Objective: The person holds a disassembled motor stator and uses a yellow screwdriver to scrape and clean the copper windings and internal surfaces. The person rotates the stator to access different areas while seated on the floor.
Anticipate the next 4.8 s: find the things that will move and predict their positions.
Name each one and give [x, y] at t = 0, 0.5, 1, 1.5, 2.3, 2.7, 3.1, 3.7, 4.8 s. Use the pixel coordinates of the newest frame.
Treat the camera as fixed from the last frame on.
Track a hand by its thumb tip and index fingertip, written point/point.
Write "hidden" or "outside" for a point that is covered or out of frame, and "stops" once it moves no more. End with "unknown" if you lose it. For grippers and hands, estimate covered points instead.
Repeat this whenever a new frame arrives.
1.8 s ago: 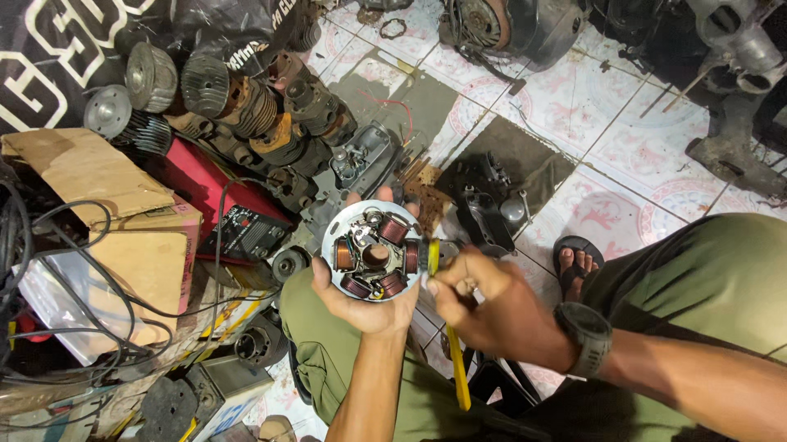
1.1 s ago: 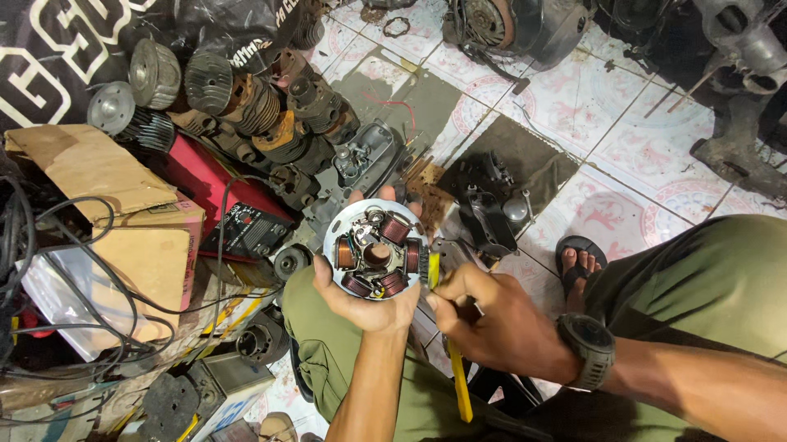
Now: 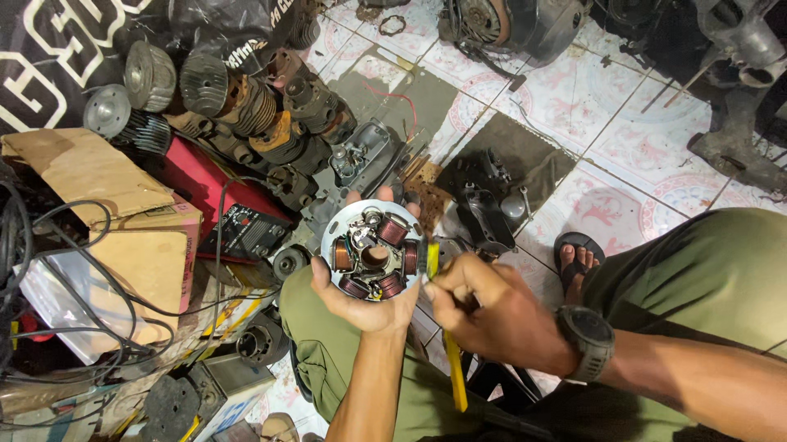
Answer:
round motor stator with copper coils: [373, 252] [372, 252] [377, 249] [376, 249] [376, 250] [375, 248] [376, 249] [395, 241] [388, 241]
yellow-handled brush tool: [448, 328] [446, 328] [465, 313] [448, 331] [448, 322] [447, 327] [452, 315] [481, 199] [478, 199]
left hand: [316, 264]/[355, 205] [315, 265]/[352, 206] [321, 261]/[361, 203] [319, 261]/[358, 203] [319, 262]/[358, 203] [319, 259]/[359, 202] [320, 261]/[361, 202] [343, 239]/[406, 207] [329, 243]/[394, 205]
right hand: [432, 300]/[448, 301] [428, 305]/[449, 308] [445, 280]/[456, 276] [430, 301]/[454, 303] [430, 294]/[447, 294] [431, 296]/[451, 297] [435, 288]/[435, 286] [470, 220]/[479, 190] [447, 228]/[443, 221]

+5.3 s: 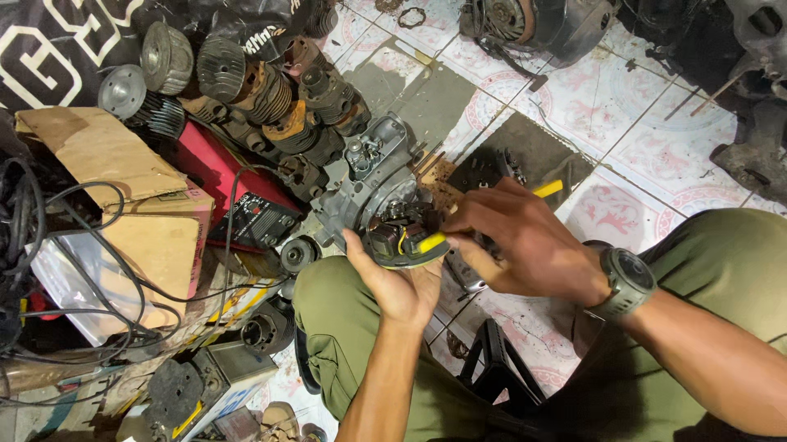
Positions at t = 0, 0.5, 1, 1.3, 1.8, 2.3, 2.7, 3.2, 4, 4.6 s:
round motor stator with copper coils: [403, 239] [401, 243] [400, 241] [400, 245] [392, 235] [390, 226] [399, 226] [400, 227] [395, 228] [381, 230]
yellow-handled brush tool: [489, 216] [496, 213] [491, 218] [480, 234] [469, 225] [473, 204] [478, 212] [483, 213] [474, 218] [472, 219]
left hand: [347, 237]/[408, 203] [338, 251]/[374, 200] [342, 250]/[372, 205] [347, 253]/[365, 213] [344, 239]/[361, 212] [338, 235]/[367, 209] [346, 235]/[372, 209] [352, 234]/[374, 209] [347, 237]/[370, 209] [329, 260]/[326, 199]
right hand: [447, 248]/[450, 243] [464, 245]/[463, 239] [461, 246]/[460, 241] [453, 256]/[448, 248] [437, 248]/[439, 242] [443, 225]/[446, 221] [447, 235]/[449, 225] [453, 235]/[454, 232] [446, 242]/[446, 239] [444, 253]/[447, 250]

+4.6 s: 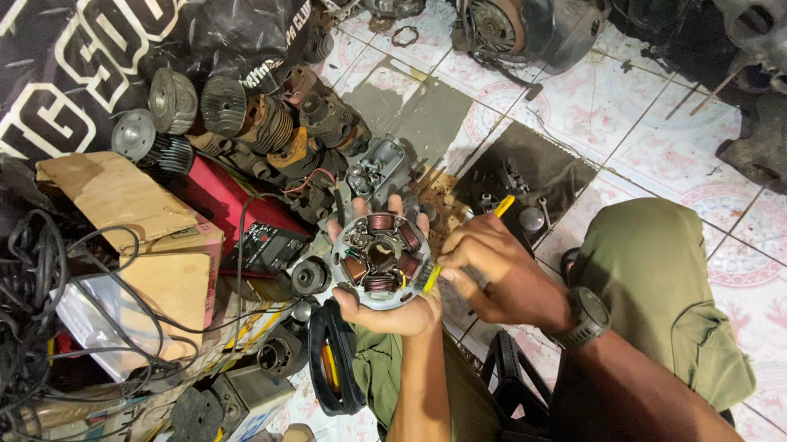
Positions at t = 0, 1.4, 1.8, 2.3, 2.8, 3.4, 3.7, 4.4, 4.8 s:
round motor stator with copper coils: [381, 258] [393, 252] stops
left hand: [332, 292]/[327, 230] [370, 259]/[341, 245] [366, 260]/[342, 244] [353, 268]/[355, 233] [347, 270]/[359, 236] [340, 279]/[358, 238] [340, 279]/[355, 243] [344, 278]/[356, 243] [343, 274]/[356, 240]
right hand: [444, 278]/[446, 275] [457, 249]/[456, 242] [451, 252]/[450, 245] [454, 254]/[454, 248] [455, 246]/[453, 239] [455, 255]/[447, 250] [456, 252]/[452, 251] [451, 266]/[442, 261] [456, 249]/[451, 243]

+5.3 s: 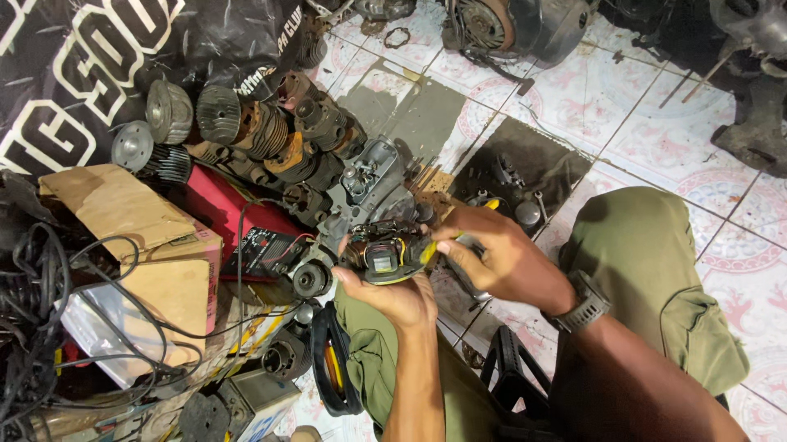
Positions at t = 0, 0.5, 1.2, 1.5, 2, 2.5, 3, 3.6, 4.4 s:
left hand: [338, 278]/[347, 246] [341, 274]/[347, 245] [339, 272]/[348, 244] [338, 275]/[345, 245] [329, 277]/[343, 238] [334, 270]/[361, 229] [346, 260]/[368, 222] stops

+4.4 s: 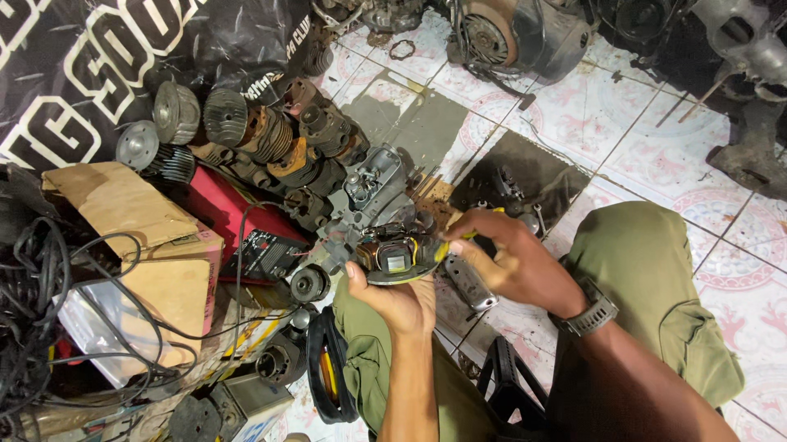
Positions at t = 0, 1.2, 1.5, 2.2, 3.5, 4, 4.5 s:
left hand: [351, 265]/[371, 229] [350, 265]/[370, 232] [348, 268]/[377, 231] [340, 261]/[391, 222] [341, 257]/[383, 229] [346, 262]/[356, 236] [351, 270]/[352, 242]

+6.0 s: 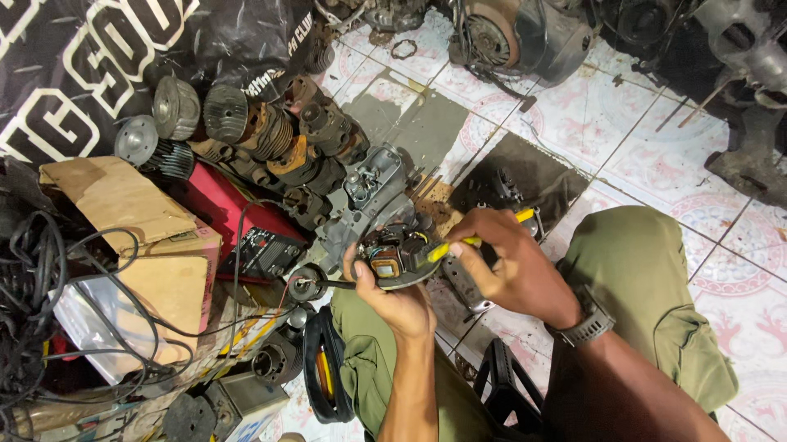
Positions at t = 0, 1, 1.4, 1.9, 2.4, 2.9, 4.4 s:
yellow-handled brush tool: [481, 236] [471, 243] [467, 245] [470, 246] [480, 236] [474, 242] [470, 244]
right hand: [457, 254]/[448, 253] [449, 264]/[437, 260] [447, 266]/[435, 263] [446, 268]/[434, 264] [454, 255]/[449, 251] [447, 261]/[438, 256] [446, 263]/[434, 257]

